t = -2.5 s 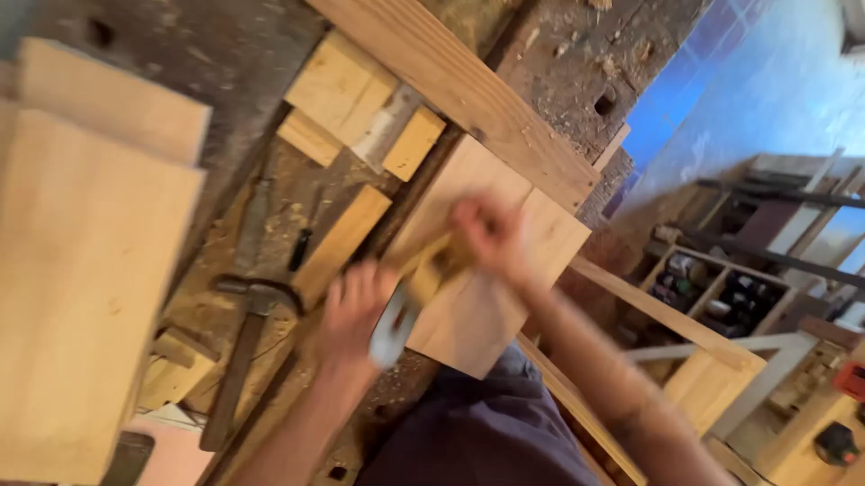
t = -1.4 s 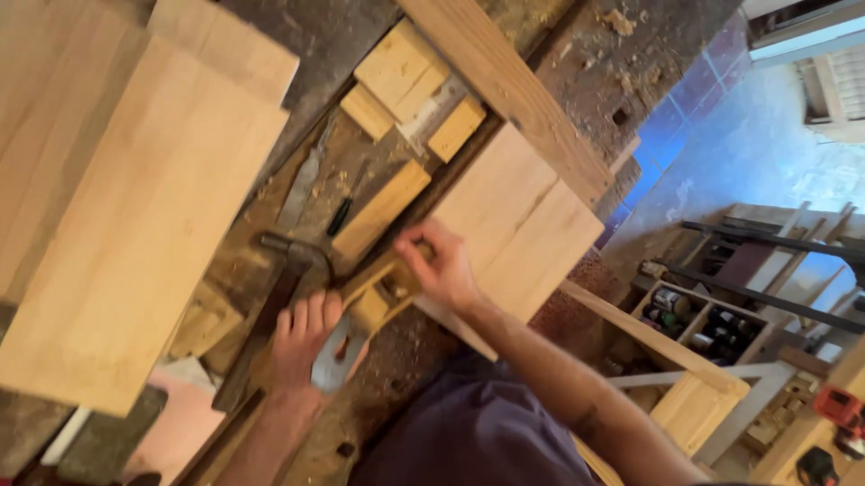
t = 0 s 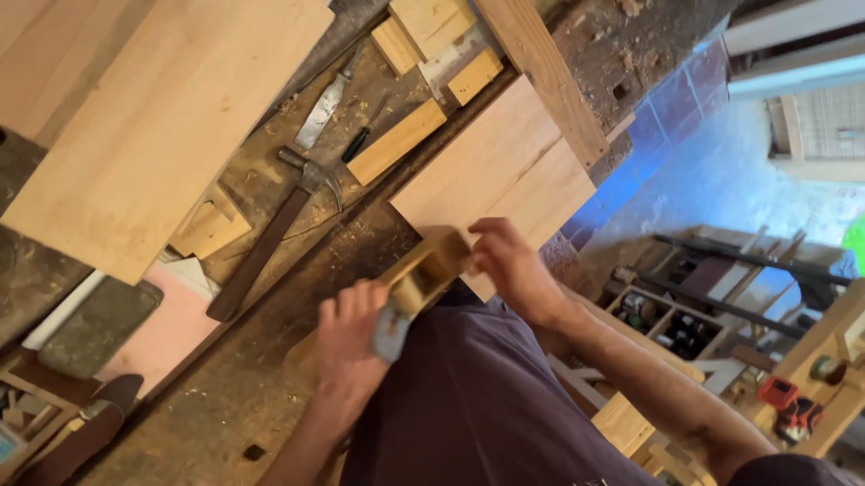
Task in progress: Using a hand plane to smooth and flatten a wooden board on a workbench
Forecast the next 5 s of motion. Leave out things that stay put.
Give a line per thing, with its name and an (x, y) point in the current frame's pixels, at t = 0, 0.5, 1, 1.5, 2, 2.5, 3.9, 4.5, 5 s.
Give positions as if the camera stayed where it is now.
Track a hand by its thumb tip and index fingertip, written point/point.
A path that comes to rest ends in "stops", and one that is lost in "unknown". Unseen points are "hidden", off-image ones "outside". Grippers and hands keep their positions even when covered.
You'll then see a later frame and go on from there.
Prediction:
wooden hand plane: (403, 290) (315, 353) (316, 344) (329, 435) stops
square pale wooden board: (493, 182) (491, 196) (508, 198) (535, 262) (500, 327) (478, 323) (474, 347) (479, 358) (507, 369)
left hand: (392, 323)/(378, 298) (338, 368)/(297, 385) (335, 357)/(295, 370) (259, 418)/(204, 392) (393, 455)/(377, 378) outside/(309, 407) outside/(258, 441) outside/(270, 463) outside
right hand: (470, 260)/(473, 260) (489, 206)/(466, 121) (498, 200)/(485, 143) (639, 344)/(640, 287) outside/(728, 427) (779, 379)/outside (763, 399)/outside (757, 395)/outside unknown

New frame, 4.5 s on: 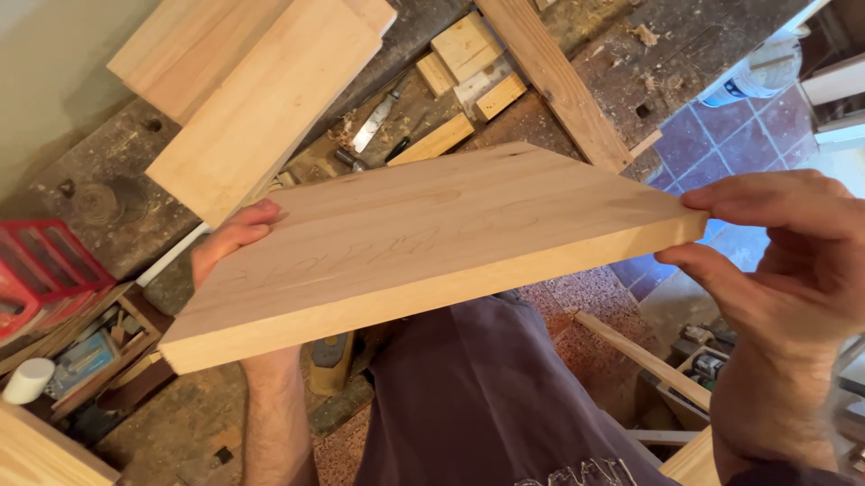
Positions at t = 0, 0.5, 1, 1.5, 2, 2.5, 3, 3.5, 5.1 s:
wooden hand plane: (331, 354) (331, 354) (331, 354) (331, 354) (331, 354) (358, 293) (419, 283) (514, 145) (660, 45)
square pale wooden board: (435, 243) (424, 244) (417, 237) (523, 176) (499, 165) (492, 162) (489, 154) (483, 107) (483, 107)
left hand: (248, 264)/(257, 236) (226, 277)/(246, 240) (263, 254)/(266, 220) (346, 235)/(338, 186) (356, 391)/(314, 353) (364, 327)/(331, 318) (412, 316)/(393, 280) (471, 196)/(464, 185) (633, 78)/(627, 71)

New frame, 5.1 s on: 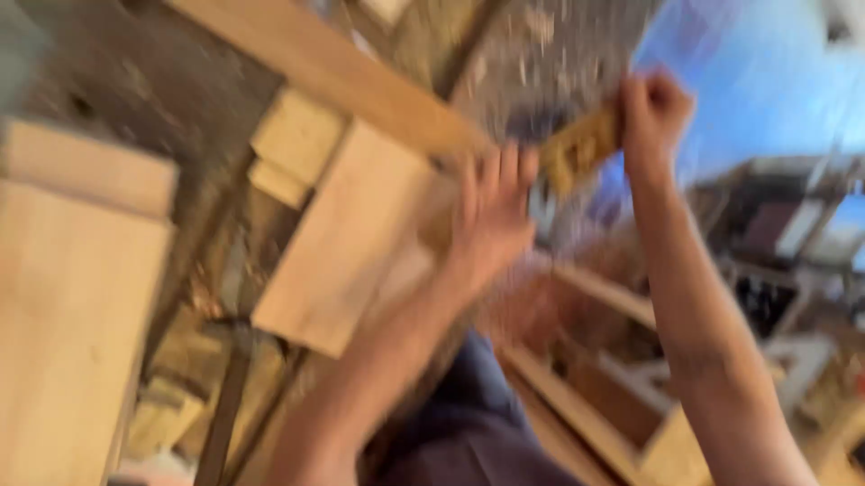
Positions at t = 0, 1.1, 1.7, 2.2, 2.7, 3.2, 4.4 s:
wooden hand plane: (554, 165) (421, 246) (475, 195) (371, 419) (292, 454) (484, 176) (444, 225)
left hand: (530, 182)/(520, 169) (414, 265)/(408, 262) (491, 192)/(475, 179) (392, 418)/(355, 395) (301, 434)/(282, 423) (467, 179)/(463, 155) (439, 229)/(429, 199)
right hand: (618, 67)/(621, 96) (469, 142)/(468, 163) (542, 96)/(548, 99) (414, 304)/(416, 307) (340, 345)/(353, 349) (553, 57)/(558, 79) (520, 91)/(527, 107)

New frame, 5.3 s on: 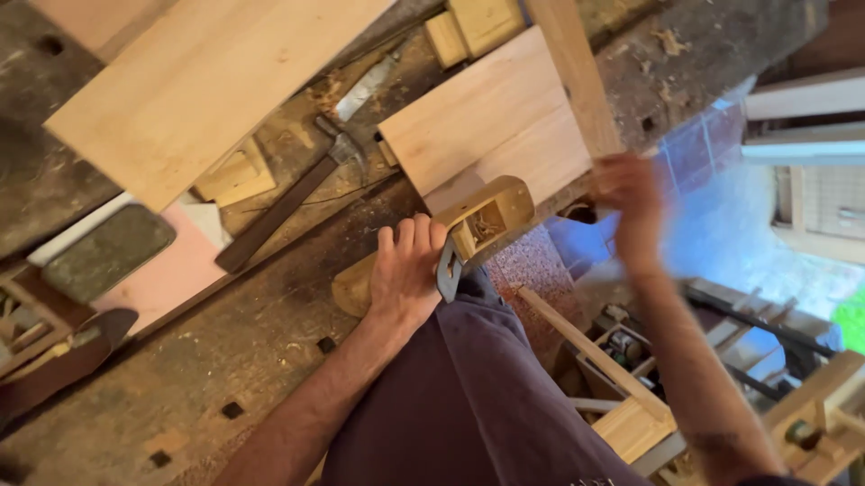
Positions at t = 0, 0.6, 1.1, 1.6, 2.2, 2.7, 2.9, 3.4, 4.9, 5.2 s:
wooden hand plane: (446, 240) (418, 264) (408, 294) (400, 287) (399, 298) (415, 296) (405, 288) (421, 290) (403, 283) (398, 240)
left hand: (441, 250)/(434, 239) (418, 282)/(407, 262) (412, 305)/(400, 288) (386, 300)/(381, 282) (395, 302)/(387, 292) (400, 299)/(399, 290) (393, 298)/(390, 283) (407, 295)/(408, 282) (398, 306)/(371, 286) (404, 272)/(392, 246)
right hand: (631, 184)/(615, 173) (456, 284)/(446, 249) (450, 290)/(462, 283) (537, 267)/(527, 277) (438, 297)/(441, 278) (458, 295)/(470, 281) (592, 238)/(582, 251) (453, 314)/(454, 283) (533, 268)/(557, 232) (472, 271)/(468, 227)

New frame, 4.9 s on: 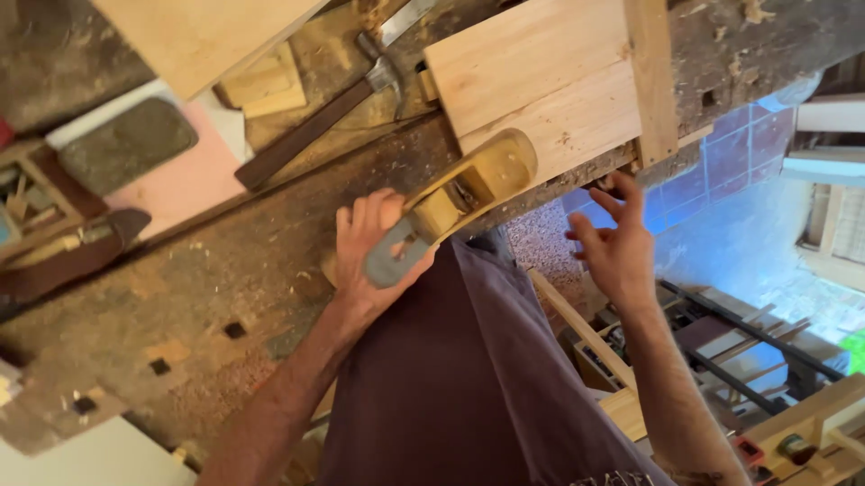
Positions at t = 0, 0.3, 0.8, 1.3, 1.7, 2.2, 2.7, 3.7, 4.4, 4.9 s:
wooden hand plane: (435, 212) (439, 161) (449, 195) (452, 192) (452, 199) (397, 211) (402, 211) (392, 214) (436, 171) (565, 168)
left hand: (427, 236)/(401, 209) (443, 192)/(429, 170) (426, 211)/(445, 212) (432, 220)/(442, 211) (429, 234)/(431, 222) (392, 241)/(384, 224) (398, 232)/(390, 213) (380, 243)/(379, 226) (457, 222)/(437, 192) (475, 186)/(457, 157)
right hand: (575, 217)/(606, 182) (518, 200)/(517, 155) (466, 142)/(459, 138) (501, 140)/(487, 127) (515, 128)/(490, 119) (495, 196)/(499, 146) (529, 144)/(550, 89) (580, 173)/(604, 135) (555, 174)/(574, 141) (601, 174)/(536, 150)

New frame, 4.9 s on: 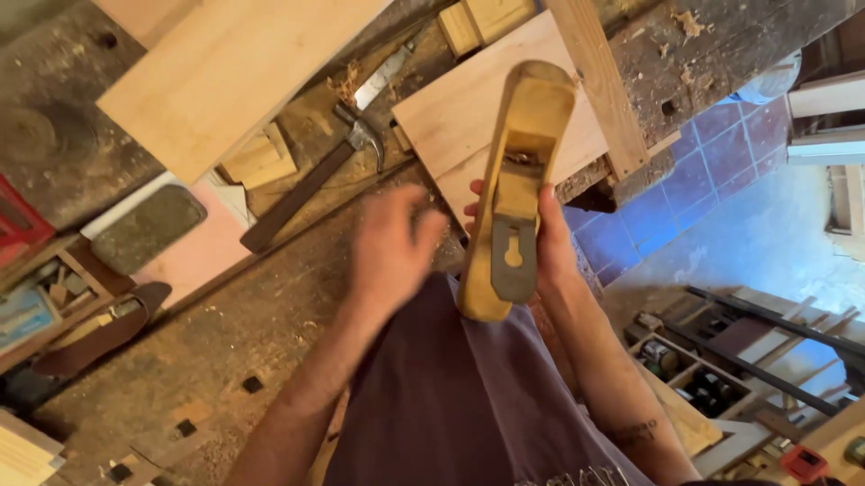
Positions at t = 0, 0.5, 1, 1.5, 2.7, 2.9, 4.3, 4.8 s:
wooden hand plane: (516, 192) (526, 203) (524, 198) (529, 184) (546, 168) (545, 168) (556, 212) (556, 215)
claw hammer with dark handle: (311, 185) (311, 184) (360, 170) (406, 256) (450, 305) (426, 303) (358, 260) (359, 260)
left hand: (440, 218)/(421, 195) (339, 171)/(329, 157) (377, 175)/(360, 175) (407, 252)/(401, 244) (465, 311)/(451, 289) (438, 308)/(430, 286) (365, 251)/(356, 252) (368, 254)/(357, 252)
right hand: (547, 192)/(490, 179) (559, 207)/(544, 165) (547, 193)/(520, 165) (536, 185)/(533, 172) (555, 160)/(557, 152) (554, 165)/(553, 156) (581, 231)/(537, 186) (579, 235)/(537, 190)

